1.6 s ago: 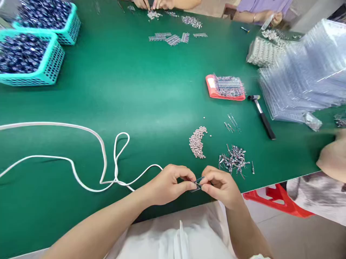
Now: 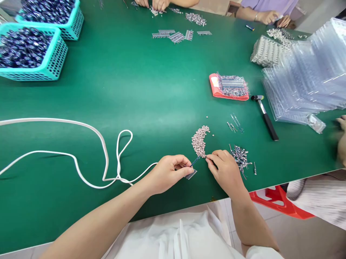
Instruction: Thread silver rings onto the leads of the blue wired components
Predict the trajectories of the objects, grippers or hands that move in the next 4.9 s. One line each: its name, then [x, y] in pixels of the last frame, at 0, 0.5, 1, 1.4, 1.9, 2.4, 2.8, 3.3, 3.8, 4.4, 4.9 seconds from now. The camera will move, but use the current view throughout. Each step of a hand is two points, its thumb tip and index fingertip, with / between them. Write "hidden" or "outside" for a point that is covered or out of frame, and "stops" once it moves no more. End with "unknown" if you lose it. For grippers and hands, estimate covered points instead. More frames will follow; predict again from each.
right hand: [209, 159]/[207, 159] [211, 157]/[208, 160] [205, 166]/[202, 166] [206, 165]/[202, 161] [205, 166]/[202, 164] [205, 167]/[203, 164] [203, 168]/[201, 165] stops

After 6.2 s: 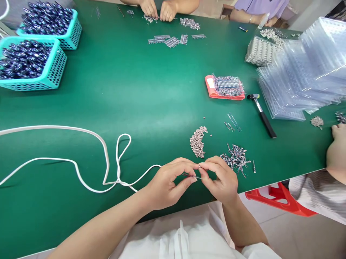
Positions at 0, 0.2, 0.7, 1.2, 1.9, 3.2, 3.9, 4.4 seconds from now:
blue wired component strip: [196, 174] [196, 175] [197, 174] [193, 167] [194, 167] [193, 167] [193, 177] [192, 178]
left hand: [193, 178]/[196, 180] [193, 178]/[198, 180] [193, 177]/[198, 179] [194, 168]/[191, 168] [194, 168]/[191, 169] [193, 169]/[191, 172] [194, 176]/[192, 183] [193, 176]/[192, 183]
right hand: [202, 169]/[199, 167] [202, 169]/[199, 167] [203, 169]/[201, 166] [201, 170]/[200, 168] [200, 169]/[199, 167] [198, 169]/[198, 169] [196, 182]/[197, 177] [196, 183]/[197, 178]

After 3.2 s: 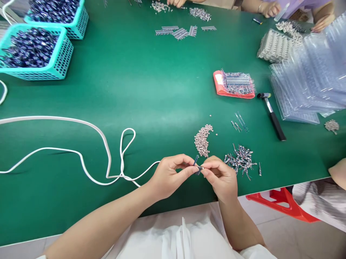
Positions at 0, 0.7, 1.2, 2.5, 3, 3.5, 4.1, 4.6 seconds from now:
blue wired component strip: [198, 167] [197, 177] [196, 177] [196, 178] [196, 178] [195, 178] [196, 177] [193, 176]
left hand: [198, 169]/[196, 171] [198, 176]/[196, 182] [197, 176]/[196, 182] [197, 175]/[196, 182] [197, 178]/[196, 183] [195, 177]/[196, 184] [196, 177]/[197, 184] [199, 171]/[191, 171]
right hand: [203, 169]/[202, 168] [200, 182]/[201, 177] [200, 183]/[201, 178] [200, 181]/[201, 178] [201, 182]/[201, 177] [199, 183]/[199, 177] [199, 182]/[200, 178] [206, 169]/[201, 171]

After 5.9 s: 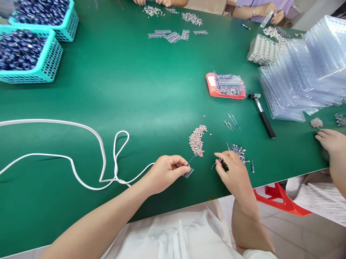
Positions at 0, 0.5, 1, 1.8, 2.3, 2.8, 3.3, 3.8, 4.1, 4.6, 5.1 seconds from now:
blue wired component strip: [189, 170] [188, 166] [188, 166] [188, 166] [188, 165] [188, 165] [192, 167] [197, 175] [195, 174] [190, 170] [189, 168]
left hand: [191, 168]/[189, 171] [190, 165]/[188, 169] [190, 165]/[188, 168] [190, 164]/[188, 167] [190, 164]/[188, 167] [189, 164]/[187, 166] [192, 168]/[192, 170] [195, 178]/[195, 179] [196, 177]/[193, 178] [193, 169]/[187, 170] [192, 166]/[188, 168]
right hand: [219, 160]/[214, 155] [204, 163]/[200, 161] [207, 164]/[202, 163] [206, 166]/[201, 162] [207, 166]/[202, 163] [202, 167]/[198, 164] [202, 167]/[199, 166] [203, 168]/[201, 166] [203, 169]/[201, 166] [201, 169]/[196, 166] [201, 169]/[198, 167]

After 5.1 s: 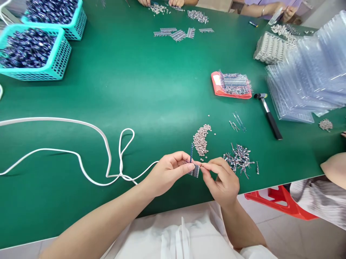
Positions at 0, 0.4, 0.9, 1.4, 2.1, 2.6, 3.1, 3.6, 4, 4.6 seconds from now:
left hand: [197, 165]/[192, 167] [198, 167]/[195, 168] [197, 167]/[196, 169] [197, 166]/[197, 169] [195, 166]/[197, 170] [195, 170]/[197, 175] [194, 164]/[194, 168] [195, 169]/[195, 172] [195, 168]/[196, 171] [196, 165]/[193, 167]
right hand: [205, 168]/[202, 167] [204, 171]/[203, 170] [204, 169]/[203, 167] [204, 169]/[203, 167] [202, 171]/[202, 169] [198, 178]/[200, 176] [203, 170]/[202, 168] [204, 168]/[203, 162] [204, 168]/[203, 164] [205, 170]/[203, 168]

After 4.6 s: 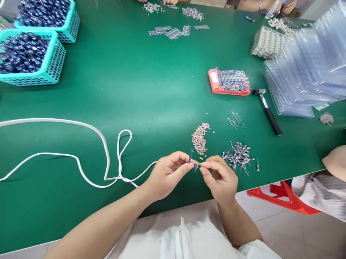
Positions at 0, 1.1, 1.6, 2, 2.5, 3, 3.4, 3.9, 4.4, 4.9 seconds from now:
blue wired component strip: [193, 163] [194, 164] [194, 165] [193, 171] [193, 173] [194, 176] [193, 174] [196, 167] [199, 176] [191, 161]
left hand: [194, 164]/[191, 166] [192, 165]/[195, 168] [192, 165]/[194, 168] [192, 169]/[193, 175] [193, 171]/[192, 178] [194, 174]/[193, 181] [194, 171]/[192, 178] [196, 168]/[194, 169] [198, 176]/[197, 181] [192, 161]/[190, 164]
right hand: [203, 169]/[201, 167] [200, 169]/[198, 168] [199, 170]/[198, 168] [198, 174]/[197, 172] [197, 177]/[196, 173] [196, 180]/[197, 175] [196, 176]/[196, 173] [201, 169]/[200, 169] [210, 174]/[207, 176] [217, 161]/[212, 157]

